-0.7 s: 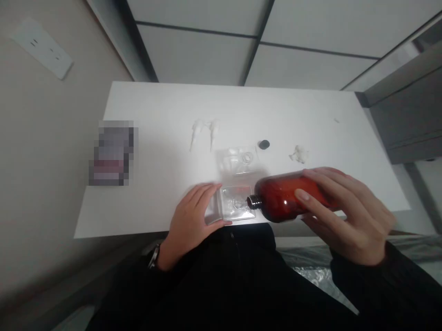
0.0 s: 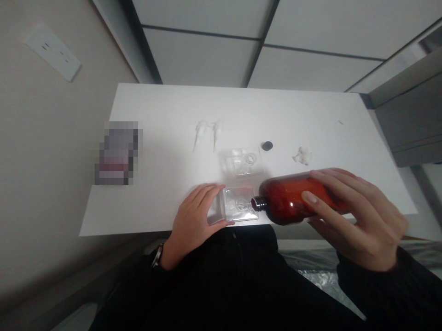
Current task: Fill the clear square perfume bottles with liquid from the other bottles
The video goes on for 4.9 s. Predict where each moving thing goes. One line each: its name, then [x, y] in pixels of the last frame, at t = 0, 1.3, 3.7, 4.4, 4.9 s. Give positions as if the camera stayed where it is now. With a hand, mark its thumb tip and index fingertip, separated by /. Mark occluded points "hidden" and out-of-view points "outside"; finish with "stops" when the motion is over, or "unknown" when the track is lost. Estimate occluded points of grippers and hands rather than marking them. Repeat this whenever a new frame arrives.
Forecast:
large amber bottle: [304, 197] [303, 197] hidden [282, 174] [284, 171]
clear square perfume bottle: [238, 202] [237, 203] hidden [221, 180] [222, 180]
clear square perfume bottle: [241, 163] [241, 163] [230, 166] [241, 179] [241, 178]
left hand: [232, 221]/[225, 188] [229, 220]/[223, 187] [230, 186]/[225, 153] [233, 199]/[228, 160] [233, 198]/[229, 158]

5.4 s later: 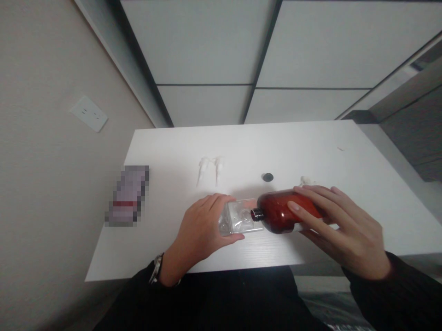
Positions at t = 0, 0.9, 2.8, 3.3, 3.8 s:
left hand: [240, 236]/[234, 204] [242, 236]/[234, 204] [251, 248]/[236, 207] [253, 246]/[236, 207] [246, 243]/[235, 206]

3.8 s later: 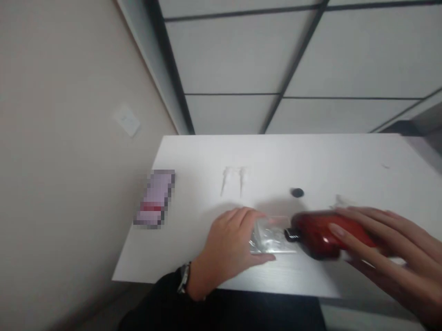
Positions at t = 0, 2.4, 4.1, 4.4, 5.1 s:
left hand: [276, 264]/[265, 222] [285, 270]/[266, 222] [282, 272]/[268, 222] [284, 273]/[267, 222] [275, 264]/[266, 222]

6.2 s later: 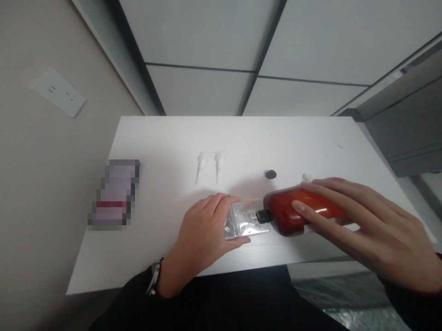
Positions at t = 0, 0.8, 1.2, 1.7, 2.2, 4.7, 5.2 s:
large amber bottle: [305, 209] [307, 208] [307, 207] [306, 207] [307, 206] [309, 207] [320, 209]
right hand: [333, 213]/[300, 208] [338, 211]/[299, 207] [341, 209]/[296, 205] [339, 209]/[293, 206] [341, 211]/[296, 206] [353, 224]/[296, 213] [362, 243]/[305, 236]

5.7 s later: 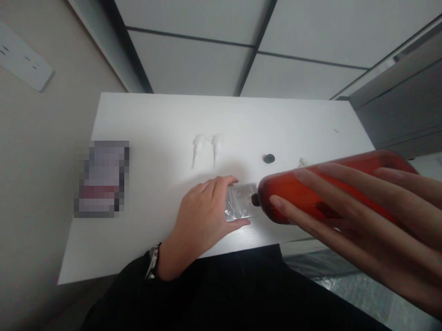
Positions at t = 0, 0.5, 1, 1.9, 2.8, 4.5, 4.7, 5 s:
large amber bottle: [331, 191] [295, 197] [300, 196] [271, 169] [269, 170] [290, 185] [288, 182] [280, 183]
black bottle cap: [269, 158] [269, 158] [269, 158] hidden hidden hidden hidden [305, 164]
clear square perfume bottle: [242, 201] [245, 200] [250, 209] [240, 185] [232, 185] stops
left hand: [244, 222]/[234, 184] [244, 216]/[237, 177] [233, 218]/[231, 177] [235, 208]/[237, 168] [225, 155]/[221, 137] [322, 192]/[282, 174] [311, 196]/[296, 142] [294, 198]/[296, 135]
right hand: [356, 234]/[301, 228] [305, 203]/[293, 183] [289, 215]/[303, 176] [263, 189]/[274, 162] [279, 157]/[271, 155] unknown

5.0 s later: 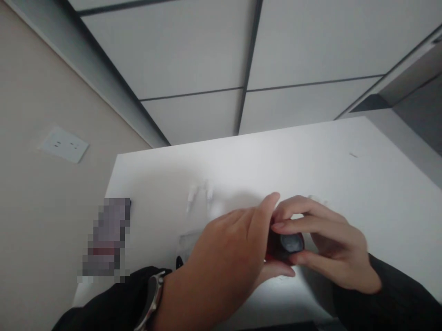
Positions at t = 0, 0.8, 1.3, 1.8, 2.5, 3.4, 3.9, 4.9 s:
clear square perfume bottle: [191, 245] [191, 245] [191, 245] [191, 245] [191, 245] [191, 252] [199, 251] [199, 251]
white pump dispenser: [192, 194] [192, 194] [192, 194] [192, 194] [179, 195] [191, 244] stops
white pump dispenser: [209, 191] [209, 191] [209, 191] [209, 191] [209, 191] [209, 191] [209, 190] [231, 255]
left hand: [292, 280]/[279, 200] [284, 272]/[282, 199] [289, 280]/[287, 203] [196, 194]/[188, 165] [190, 191]/[185, 180] [203, 266]/[180, 224] [221, 187]/[215, 181] [238, 267]/[230, 255]
right hand: [284, 264]/[273, 237] [322, 244]/[306, 233] [288, 268]/[279, 236] [414, 244]/[331, 205] [419, 204]/[368, 205] [388, 202]/[361, 208] [387, 200]/[363, 207] [393, 200]/[365, 211]

